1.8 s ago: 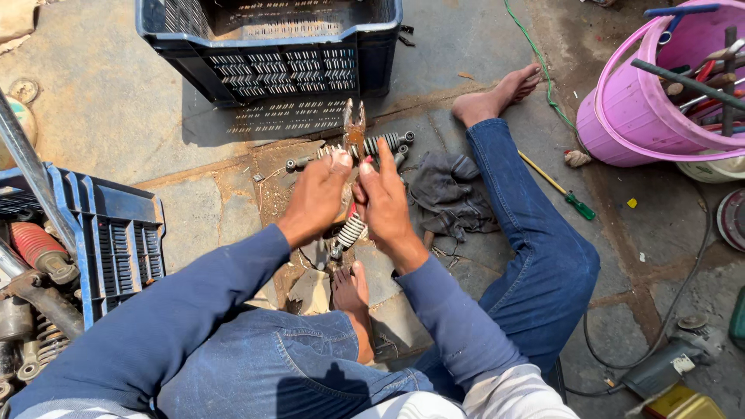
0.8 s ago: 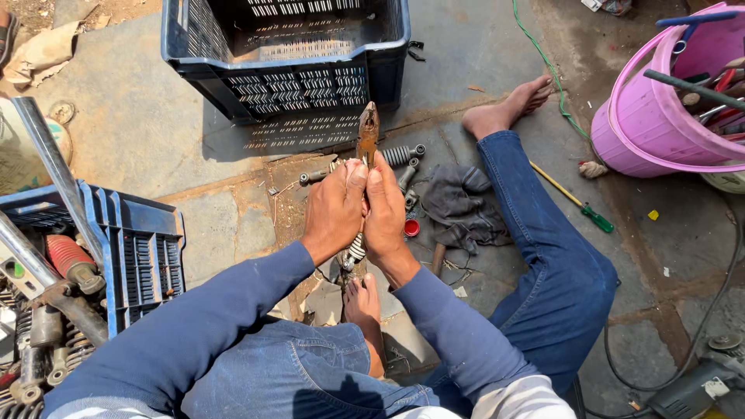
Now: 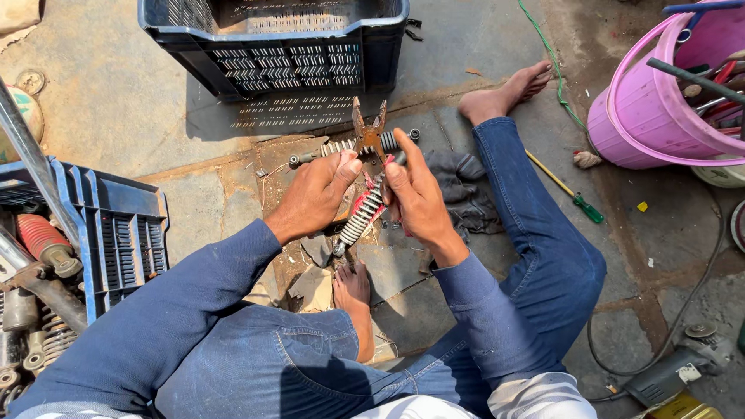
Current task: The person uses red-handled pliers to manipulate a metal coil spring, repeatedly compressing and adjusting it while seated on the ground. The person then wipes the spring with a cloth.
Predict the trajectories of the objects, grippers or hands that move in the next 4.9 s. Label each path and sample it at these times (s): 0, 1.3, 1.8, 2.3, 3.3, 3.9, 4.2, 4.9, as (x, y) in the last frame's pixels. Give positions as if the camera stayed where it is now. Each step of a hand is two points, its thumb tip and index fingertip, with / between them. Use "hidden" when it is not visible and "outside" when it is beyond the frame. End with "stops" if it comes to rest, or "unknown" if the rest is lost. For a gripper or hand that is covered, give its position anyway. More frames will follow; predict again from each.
red-handled rusty pliers: (370, 143) (370, 151) (372, 148) (361, 138) (356, 126) (344, 112) (335, 104) (331, 106)
left hand: (357, 163)/(354, 165) (353, 169)/(359, 185) (355, 170)/(358, 177) (351, 147)/(358, 167) (343, 146)/(347, 165) (334, 129)/(335, 141) (330, 115)/(334, 129) (332, 133)/(328, 150)
right hand: (392, 165)/(395, 132) (374, 199)/(388, 134) (410, 190)/(415, 148) (379, 160)/(368, 141) (384, 146)/(370, 125) (380, 135)/(362, 115) (379, 138)/(363, 117) (371, 125)/(358, 105)

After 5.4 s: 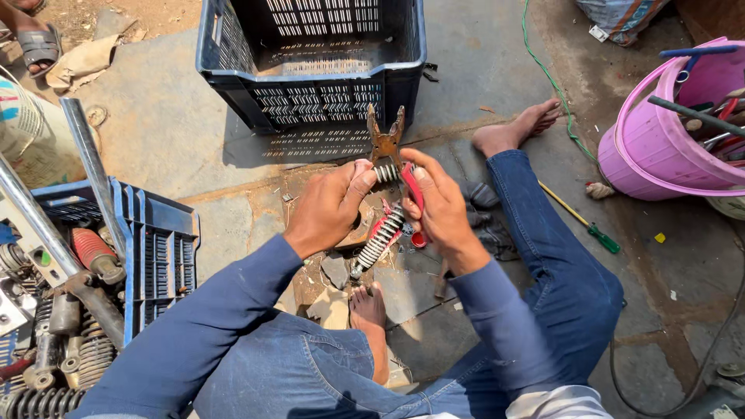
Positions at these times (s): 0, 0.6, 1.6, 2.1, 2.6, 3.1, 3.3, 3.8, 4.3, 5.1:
red-handled rusty pliers: (384, 151) (397, 143) (412, 157) (401, 155) (399, 147) (410, 162) (418, 164) (415, 164) (424, 169) (414, 158)
left hand: (378, 171)/(377, 176) (384, 175)/(384, 181) (396, 180)/(394, 181) (390, 173)/(386, 178) (394, 174)/(395, 180) (400, 186)/(394, 188) (398, 176)/(399, 191) (407, 185)/(403, 190) (410, 183)/(403, 188) (406, 179)/(399, 187)
right hand: (409, 164)/(393, 149) (433, 172)/(418, 155) (437, 173)/(416, 168) (419, 167)/(405, 161) (427, 169)/(413, 157) (431, 176)/(417, 166) (431, 172)/(414, 164) (430, 183)/(414, 178) (421, 174)/(404, 165) (434, 186)/(418, 171)

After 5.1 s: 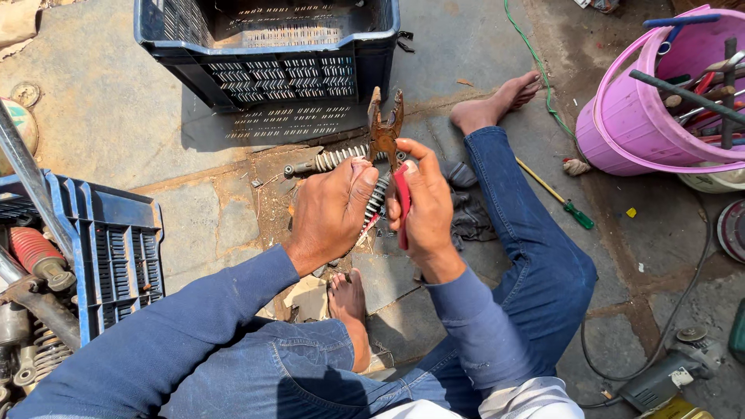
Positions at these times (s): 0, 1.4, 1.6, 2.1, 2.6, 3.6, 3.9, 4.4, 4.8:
red-handled rusty pliers: (382, 143) (384, 164) (384, 166) (382, 165) (382, 160) (380, 166) stops
left hand: (372, 168)/(367, 176) (372, 179)/(368, 203) (373, 180)/(366, 206) (369, 181)/(359, 207) stops
right hand: (404, 173)/(388, 156) (425, 180)/(389, 175) (434, 167)/(395, 157) (428, 171)/(385, 149) (427, 189)/(388, 155) (430, 192)/(406, 154) (425, 192)/(397, 154) (413, 187)/(384, 161) (413, 182)/(383, 156)

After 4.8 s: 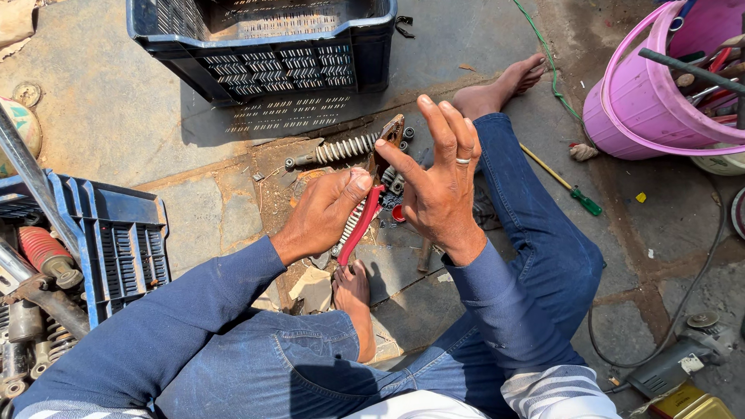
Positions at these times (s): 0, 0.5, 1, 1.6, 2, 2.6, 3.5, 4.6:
red-handled rusty pliers: (380, 157) (378, 153) (378, 154) (376, 153) (363, 140) (332, 142) (363, 168) (367, 162)
left hand: (365, 174)/(357, 202) (363, 172)/(363, 200) (365, 172)/(358, 199) (362, 171)/(357, 193) (362, 157)/(357, 175) (329, 160)/(328, 192) (350, 181)/(360, 198) (347, 169)/(359, 199)
right hand: (412, 172)/(381, 147) (420, 173)/(383, 147) (401, 196)/(401, 168) (420, 178)/(390, 174) (380, 158)/(368, 149) (420, 226)/(395, 204) (422, 197)/(393, 168) (435, 181)/(411, 153)

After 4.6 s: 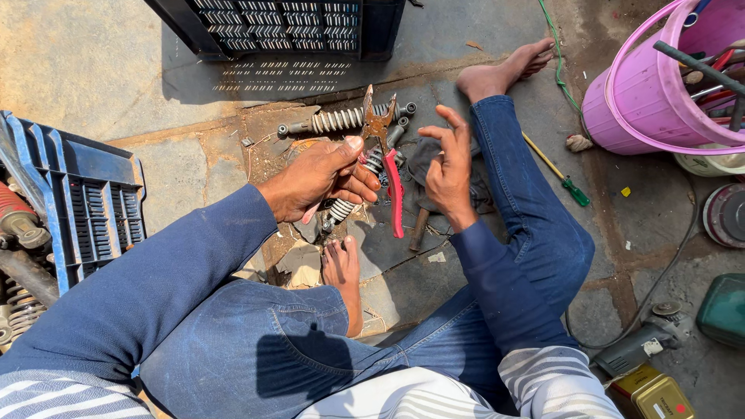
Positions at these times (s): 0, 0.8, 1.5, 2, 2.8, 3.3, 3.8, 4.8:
red-handled rusty pliers: (375, 133) (372, 127) (370, 127) (372, 115) (642, 257) (626, 267) stops
grey cloth rag: (475, 180) (475, 180) (475, 180) (475, 180) (475, 180) (475, 180) (475, 180) (465, 155)
left hand: (356, 138)/(364, 172) (350, 134)/(345, 171) (348, 132)/(349, 171) (344, 133)/(356, 160) unknown
right hand: (441, 159)/(420, 128) (429, 163)/(405, 126) (423, 150)/(397, 115) (409, 158)/(409, 125) (657, 267)/(685, 257) (642, 268)/(672, 268) (652, 263)/(695, 266) (478, 142)/(480, 131)

